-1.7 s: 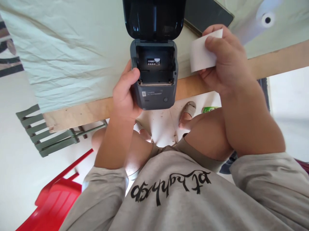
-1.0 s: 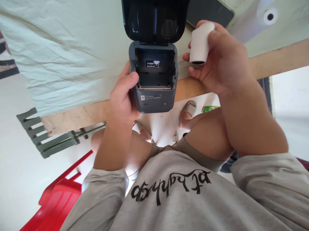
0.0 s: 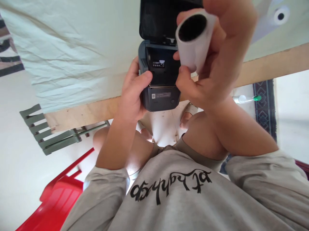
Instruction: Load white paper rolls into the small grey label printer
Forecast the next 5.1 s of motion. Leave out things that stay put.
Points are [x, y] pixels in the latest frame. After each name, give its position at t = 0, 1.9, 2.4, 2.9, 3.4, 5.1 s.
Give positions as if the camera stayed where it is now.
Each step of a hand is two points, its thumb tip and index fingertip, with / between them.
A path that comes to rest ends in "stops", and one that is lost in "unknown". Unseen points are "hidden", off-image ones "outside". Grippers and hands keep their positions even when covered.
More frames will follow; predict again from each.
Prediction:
white paper roll with wide black core: [194, 41] [166, 77] [161, 77] [162, 79] [164, 93] hidden
left hand: [151, 69]/[152, 57] [160, 89]/[151, 48] [154, 87]/[148, 54] [155, 97]/[147, 50] [162, 98]/[145, 46] unknown
right hand: [181, 68]/[188, 18] [214, 30]/[204, 10] [200, 47]/[187, 36] [199, 52]/[187, 40] [196, 72]/[181, 61] [174, 81]/[170, 41]

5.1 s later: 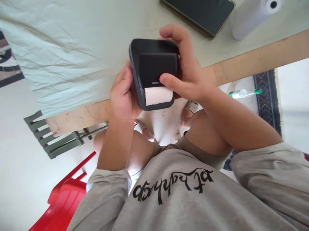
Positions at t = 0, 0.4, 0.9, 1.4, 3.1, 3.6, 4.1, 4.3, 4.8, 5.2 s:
small grey label printer: [154, 73] [154, 73] [154, 73] [152, 69] [155, 69] [156, 69] [158, 67] [158, 69] stops
white paper roll with wide black core: hidden [159, 95] [153, 97] [148, 83] [207, 45] [206, 37] stops
white paper roll with narrow core: [254, 18] [254, 18] [254, 18] [254, 18] [254, 18] [254, 18] [255, 7] outside [208, 65] [197, 78]
right hand: [165, 78]/[159, 38] [164, 80]/[157, 42] [164, 92]/[157, 42] [173, 62]/[183, 37] [190, 59]/[198, 41] [251, 22]/outside [239, 37]/outside [263, 21]/outside [213, 82]/[214, 45] [204, 77]/[192, 60]

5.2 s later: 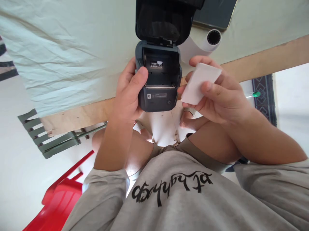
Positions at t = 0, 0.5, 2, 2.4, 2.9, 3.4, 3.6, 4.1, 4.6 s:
small grey label printer: [158, 72] [156, 75] [162, 74] [160, 80] [158, 82] [155, 75] [154, 74] [158, 67] [155, 74]
white paper roll with narrow core: [201, 83] [183, 73] [165, 89] [163, 105] [160, 107] [158, 98] [158, 96] [161, 80] [160, 80]
left hand: [144, 66]/[152, 58] [144, 62]/[154, 60] [162, 101]/[145, 45] [158, 94]/[147, 52] [152, 91]/[149, 58] [129, 62]/[146, 53] [127, 60]/[144, 63] [138, 62]/[149, 51] [147, 74]/[149, 57]
right hand: [206, 81]/[194, 63] [179, 88]/[171, 48] [207, 44]/[199, 17] [173, 87]/[169, 58] [165, 95]/[163, 59] [164, 79]/[164, 50] [166, 76]/[161, 48] [181, 59]/[171, 54] [164, 67]/[162, 67]

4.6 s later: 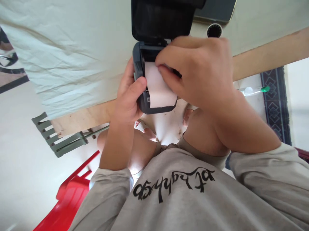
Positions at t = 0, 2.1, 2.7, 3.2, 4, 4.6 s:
white paper roll with wide black core: [213, 31] [207, 40] [202, 42] [199, 43] [204, 44] hidden
white paper roll with narrow core: [159, 80] [259, 16] stops
left hand: [145, 74]/[148, 57] [140, 66]/[145, 53] [140, 68]/[144, 53] [142, 67]/[145, 54] stops
right hand: [163, 66]/[162, 66] [194, 61]/[200, 22] unknown

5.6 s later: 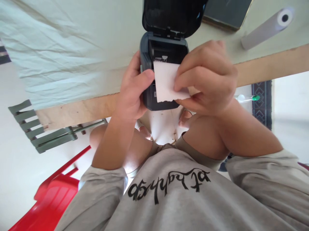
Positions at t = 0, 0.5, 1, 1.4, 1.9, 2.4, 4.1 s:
small grey label printer: [163, 68] [168, 69] [169, 71] [170, 72] [170, 71] [170, 72] [168, 67]
white paper roll with wide black core: [169, 81] [170, 77] [172, 95] [172, 100] [171, 96] [171, 96] [172, 71]
left hand: [153, 66]/[158, 51] [167, 88]/[163, 56] [169, 92]/[164, 60] [165, 95]/[160, 51] [167, 81]/[163, 51] [162, 72]/[163, 51] [151, 59]/[163, 59]
right hand: [176, 92]/[176, 87] [225, 31]/outside unknown

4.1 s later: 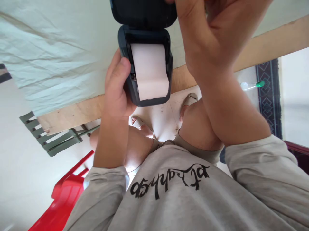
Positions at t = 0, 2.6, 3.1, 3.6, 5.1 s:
white paper roll with wide black core: [149, 64] [185, 33] stops
white paper roll with narrow core: hidden [257, 3] [212, 20] [157, 40] [155, 88]
left hand: [125, 54]/[138, 53] [123, 52]/[132, 41] [121, 52]/[131, 40] [125, 54]/[131, 37] [149, 90]/[135, 46]

